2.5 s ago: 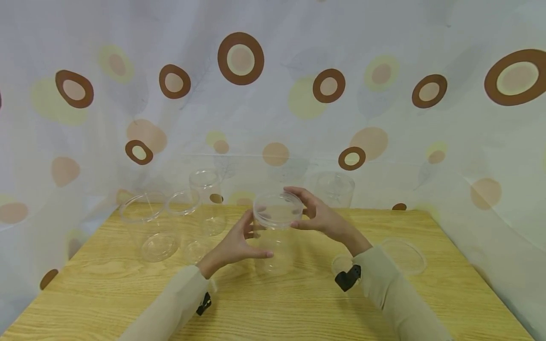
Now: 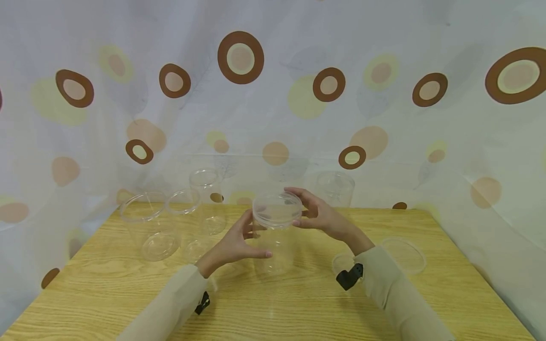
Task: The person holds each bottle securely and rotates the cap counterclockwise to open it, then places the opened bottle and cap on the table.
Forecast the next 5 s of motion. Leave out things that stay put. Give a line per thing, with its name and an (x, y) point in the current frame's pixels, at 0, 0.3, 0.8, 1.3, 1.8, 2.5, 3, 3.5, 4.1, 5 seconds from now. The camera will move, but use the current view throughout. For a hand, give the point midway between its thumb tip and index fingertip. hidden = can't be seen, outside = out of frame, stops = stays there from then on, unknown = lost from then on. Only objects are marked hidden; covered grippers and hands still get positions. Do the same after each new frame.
clear plastic jar: (276, 242) (274, 242) (273, 240) (275, 241) (274, 241) (274, 241) (274, 245) (275, 245) (274, 243) (258, 220)
clear round screw lid: (278, 208) (276, 207) (274, 206) (277, 207) (277, 207) (277, 207) (278, 211) (278, 210) (287, 200) (315, 206)
left hand: (275, 226) (273, 224) (273, 224) (274, 225) (274, 225) (274, 225) (274, 228) (275, 229) (273, 226) (259, 210)
right hand: (294, 203) (294, 202) (291, 204) (291, 204) (294, 203) (291, 205) (291, 206) (293, 204) (302, 195) (325, 200)

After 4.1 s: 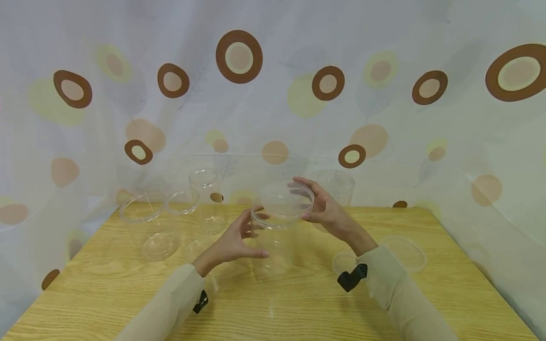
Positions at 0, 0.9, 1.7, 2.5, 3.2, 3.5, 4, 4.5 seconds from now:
clear plastic jar: (274, 242) (258, 220) (250, 218) (248, 221) (247, 217) stops
clear round screw lid: (287, 200) (314, 206) (319, 232) (316, 238) (315, 248) stops
left hand: (273, 226) (259, 210) (251, 211) (250, 214) (249, 212) (247, 213) (247, 211) (247, 203)
right hand: (301, 195) (324, 200) (320, 225) (312, 231) (308, 243) (310, 244) (310, 241) (311, 228)

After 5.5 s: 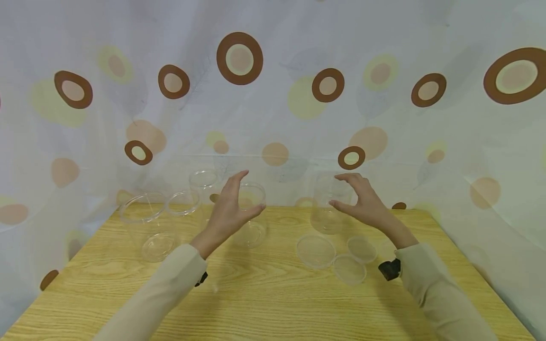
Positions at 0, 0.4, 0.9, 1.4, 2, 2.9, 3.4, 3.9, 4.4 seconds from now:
left hand: (264, 187) (285, 192) (300, 196) (309, 196) (317, 198) (325, 201) (325, 199) (324, 196) (318, 199)
right hand: (337, 189) (352, 182) (357, 182) (356, 183) (349, 183) (348, 185) (348, 183) (346, 181) (339, 186)

